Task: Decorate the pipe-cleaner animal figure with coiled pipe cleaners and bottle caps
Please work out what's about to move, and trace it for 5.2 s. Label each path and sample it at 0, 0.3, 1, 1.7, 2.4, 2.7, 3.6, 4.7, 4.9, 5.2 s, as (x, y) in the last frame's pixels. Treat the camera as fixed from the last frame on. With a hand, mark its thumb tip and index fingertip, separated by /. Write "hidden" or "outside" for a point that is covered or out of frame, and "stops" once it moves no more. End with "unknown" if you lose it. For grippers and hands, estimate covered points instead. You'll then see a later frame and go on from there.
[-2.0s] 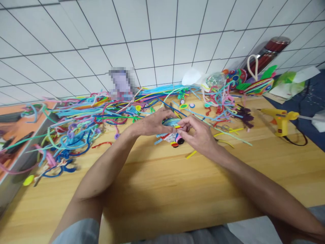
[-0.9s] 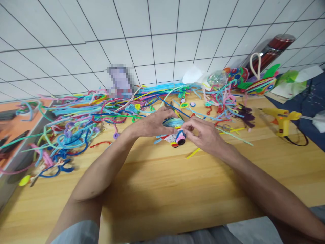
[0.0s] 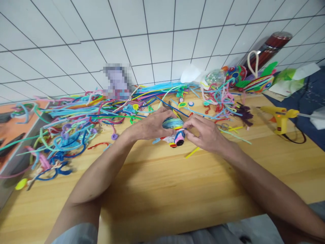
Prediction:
right hand: (186, 130)/(184, 131) (185, 132)/(185, 136) (185, 133)/(186, 136) (183, 130)/(184, 132) (182, 130)/(183, 130) (182, 129)/(184, 130) (181, 129)/(184, 129) (181, 126)/(184, 127) stops

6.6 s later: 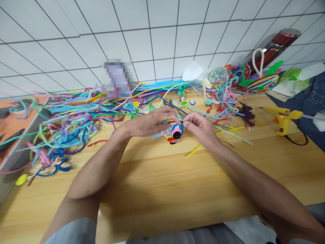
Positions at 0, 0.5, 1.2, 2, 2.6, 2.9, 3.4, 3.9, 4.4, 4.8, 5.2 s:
yellow hot glue gun: (283, 117) (283, 117) (283, 117) (291, 110) (213, 124) (209, 124) (205, 124) stops
left hand: (170, 126)/(180, 126) (172, 124)/(178, 123) (168, 122)/(175, 121) (166, 126)/(177, 123) (166, 126)/(176, 123) (166, 126)/(177, 122) stops
right hand: (182, 123)/(184, 123) (211, 106)/(213, 109) (256, 131)/(251, 129) (269, 108)/(282, 121) (204, 131)/(203, 132) (202, 134)/(200, 136) (198, 132)/(199, 137) (198, 133)/(197, 136) (197, 132)/(198, 136) (197, 133)/(199, 137) (197, 132)/(201, 136)

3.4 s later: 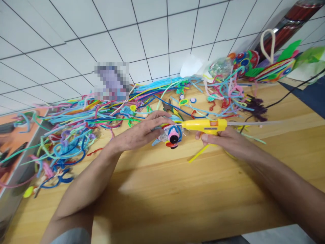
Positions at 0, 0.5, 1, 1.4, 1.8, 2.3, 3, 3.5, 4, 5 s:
right hand: (199, 136)/(201, 141) (199, 137)/(199, 139) (198, 136)/(200, 139) (198, 136)/(201, 139) (198, 136)/(204, 139) (197, 135)/(208, 141) (197, 135)/(207, 140) (198, 135)/(209, 141) (199, 135)/(211, 141) (201, 136)/(204, 139)

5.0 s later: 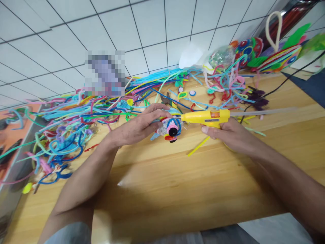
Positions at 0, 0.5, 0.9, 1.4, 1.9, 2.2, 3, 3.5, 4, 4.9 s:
yellow hot glue gun: (209, 118) (266, 103) (290, 106) (312, 109) stops
yellow-handled needle-nose pliers: hidden (221, 133) (221, 133) (221, 133) (222, 134) (228, 131) (222, 143) (225, 143) stops
small metal scissors: hidden hidden (230, 118) (230, 118) (230, 118) (230, 118) (230, 118) hidden hidden (185, 124)
right hand: (200, 129)/(203, 133) (250, 115)/(242, 118) unknown

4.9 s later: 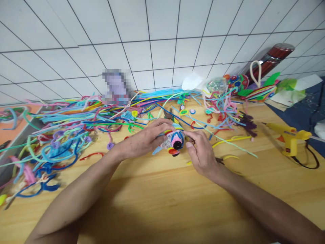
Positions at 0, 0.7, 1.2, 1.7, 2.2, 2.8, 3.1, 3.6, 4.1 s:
left hand: (168, 137)/(177, 134) (168, 137)/(178, 134) (167, 137)/(178, 132) (167, 136)/(177, 135) (166, 137)/(176, 134) (171, 134)/(174, 133) (169, 131)/(173, 131) stops
right hand: (188, 143)/(181, 132) (184, 145)/(179, 131) (183, 146)/(178, 131) stops

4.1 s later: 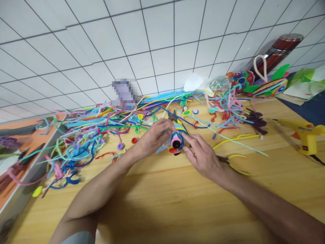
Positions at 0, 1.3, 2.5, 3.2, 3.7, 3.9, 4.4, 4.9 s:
right hand: (185, 147)/(180, 134) (188, 144)/(178, 132) (185, 145)/(179, 131) (184, 144)/(178, 131) (185, 142)/(178, 132) stops

